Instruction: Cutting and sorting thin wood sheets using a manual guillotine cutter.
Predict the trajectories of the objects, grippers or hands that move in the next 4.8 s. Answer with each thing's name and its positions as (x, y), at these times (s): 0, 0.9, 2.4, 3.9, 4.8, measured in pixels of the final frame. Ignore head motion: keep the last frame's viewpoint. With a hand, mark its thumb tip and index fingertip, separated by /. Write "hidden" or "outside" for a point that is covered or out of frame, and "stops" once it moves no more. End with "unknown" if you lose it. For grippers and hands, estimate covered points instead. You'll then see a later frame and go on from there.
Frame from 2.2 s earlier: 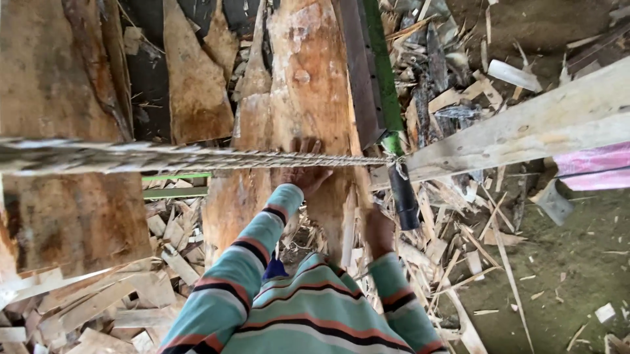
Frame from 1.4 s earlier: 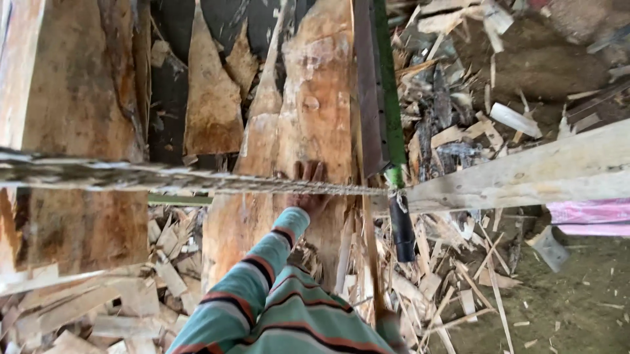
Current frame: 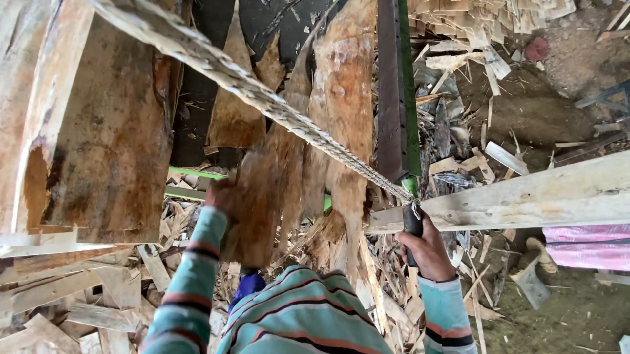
green guillotine blade arm with black handle: (399, 123) (378, 138) (405, 134) stops
long wood veneer sheet: (310, 143) (311, 122) (313, 146) (305, 103) (261, 198)
left hand: (246, 186)/(241, 183) (250, 156)/(247, 155) (261, 184)/(252, 176) (300, 146)/(297, 141) (212, 298)/(224, 272)
right hand: (398, 235)/(406, 210) (353, 236)/(370, 228) (355, 208)/(358, 206) (351, 316)/(357, 317) (290, 206)/(290, 204)

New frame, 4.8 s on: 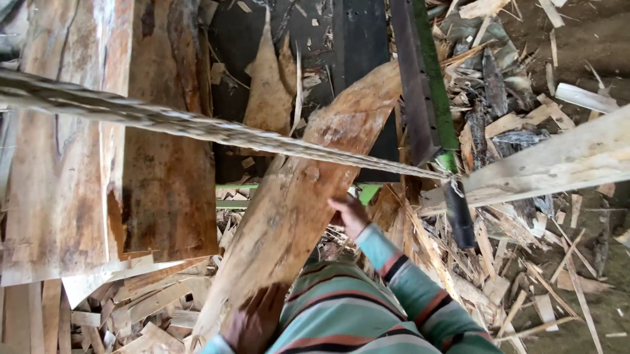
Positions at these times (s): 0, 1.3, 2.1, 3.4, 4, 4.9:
green guillotine blade arm with black handle: (428, 108) (428, 108) (428, 108) (444, 88) (440, 83) (438, 89)
long wood veneer sheet: (300, 197) (265, 143) (380, 132) (382, 94) (375, 94) (363, 93)
left hand: (270, 294)/(277, 269) (216, 181)/(226, 177) (339, 173)/(336, 161) (357, 138)/(353, 133) (357, 138)/(352, 132) (348, 127)/(345, 122)
right hand: (329, 200)/(329, 198) (335, 217)/(337, 215) (454, 245)/(456, 242) (455, 191)/(463, 180) (463, 184)/(472, 176) (444, 203)/(443, 193)

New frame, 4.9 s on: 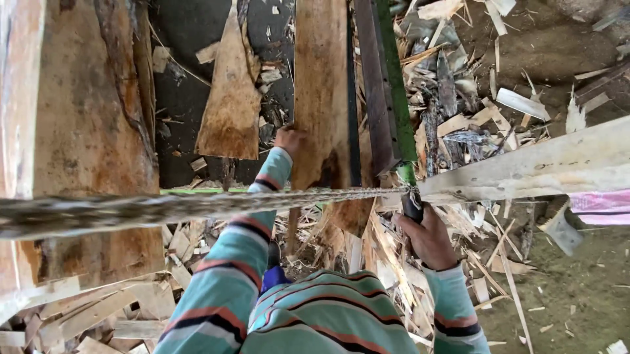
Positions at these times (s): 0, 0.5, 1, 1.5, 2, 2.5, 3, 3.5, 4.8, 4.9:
green guillotine blade arm with black handle: (389, 113) (392, 115) (392, 122) (379, 125) (398, 115) (387, 109) (386, 107) (386, 115) stops
long wood veneer sheet: (321, 93) (191, 75) (194, 114) (198, 134) (203, 134) (190, 128) (272, 154) (203, 208) (207, 206) (170, 206)
left hand: (306, 131)/(303, 125) (269, 129)/(268, 125) (274, 134)/(266, 134) (287, 138)/(283, 150) (290, 142)/(285, 150) (286, 153)/(276, 149) (229, 185)/(225, 169) (275, 271)/(284, 279) (216, 240)/(207, 224) (144, 253)/(160, 215)
right hand: (399, 224)/(398, 215) (396, 215)/(407, 203) (398, 220)/(404, 213) (381, 220)/(395, 210) (406, 218)/(415, 206) (392, 216)/(400, 219) (394, 213)/(400, 217) (395, 217)/(404, 224) (396, 217)/(402, 218) (399, 220)/(407, 218)

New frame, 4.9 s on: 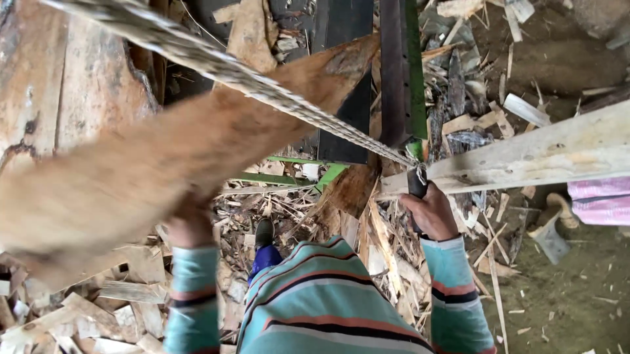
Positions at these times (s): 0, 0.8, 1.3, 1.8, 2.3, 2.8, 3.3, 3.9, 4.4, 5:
green guillotine blade arm with black handle: (404, 98) (404, 108) (398, 113) (412, 100) (407, 96) (407, 96) (407, 96) (407, 96) (414, 105) (413, 109)
long wood veneer sheet: (182, 152) (222, 76) (226, 88) (210, 81) (257, 160) (256, 115) (299, 106) (350, 112) (356, 87) (359, 86)
left hand: (152, 192)/(170, 162) (185, 78)/(187, 74) (187, 101)/(188, 96) (159, 92)/(156, 83) (217, 145)/(206, 138) (252, 170)/(249, 149) (305, 173)/(304, 152) (330, 201)/(329, 196) (340, 164)/(337, 164) (341, 147)/(332, 143)
right hand: (402, 198)/(409, 198) (403, 202)/(412, 195) (394, 208)/(408, 204) (412, 202)/(413, 205) (354, 240)/(351, 236) (340, 209)/(337, 207) (305, 230)/(315, 198) (371, 217)/(369, 210) (421, 203)/(424, 190) (427, 195)/(437, 179)

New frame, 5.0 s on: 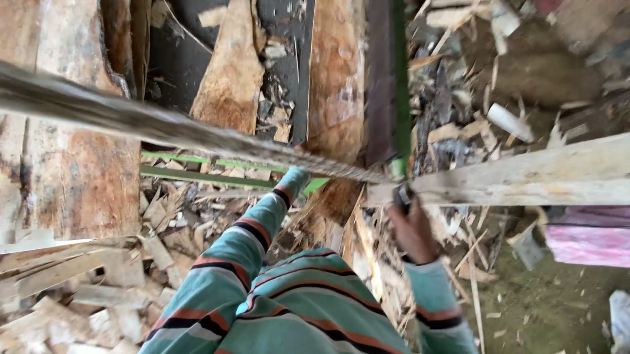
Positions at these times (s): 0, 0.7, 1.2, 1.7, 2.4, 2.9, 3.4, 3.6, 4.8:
green guillotine blade arm with black handle: (388, 113) (371, 117) (380, 60) (400, 81) (408, 114) stops
long wood veneer sheet: (337, 84) (314, 86) (282, 148) hidden hidden hidden hidden hidden hidden
short tapered wood veneer piece: (338, 200) (338, 200) (338, 200) (338, 200) (338, 200) (338, 200) (355, 188) (367, 202) (283, 65)
left hand: (316, 147)/(307, 142) (297, 170)/(289, 162) (272, 228)/(278, 207) outside (221, 243)/(229, 239) unknown
right hand: (394, 206)/(407, 189) (364, 208)/(373, 204) (378, 200)/(380, 201) (420, 207)/(424, 212) (383, 206)/(384, 207) (336, 205)/(348, 206) (358, 213)/(361, 213) (376, 235)/(374, 232) (339, 147)/(352, 128)

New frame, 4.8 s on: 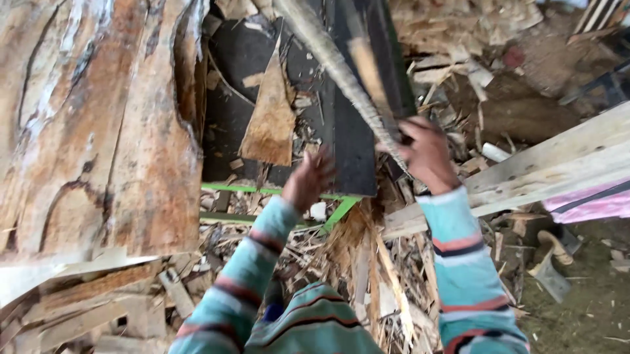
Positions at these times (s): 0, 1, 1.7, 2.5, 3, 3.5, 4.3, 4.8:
green guillotine blade arm with black handle: (389, 88) (421, 112) (417, 112) (413, 116) (418, 120) (397, 138) (423, 113) (426, 113)
short tapered wood veneer piece: (369, 79) (345, 126) (328, 154) (272, 147) (302, 129) (295, 136) (339, 125) (373, 120)
left hand: (308, 152)/(327, 147) (319, 196)/(317, 192) (273, 197)/(272, 190) (184, 139)/(182, 131) (232, 86)/(228, 75) (226, 82)/(235, 89) (310, 178)/(314, 179) (344, 172)/(345, 171)
right hand: (396, 138)/(402, 126) (441, 199)/(434, 192) (433, 196)/(434, 186) (428, 199)/(432, 190) (436, 200)/(442, 188) (401, 221)/(405, 219) (430, 197)/(435, 198) (434, 193)/(439, 189)

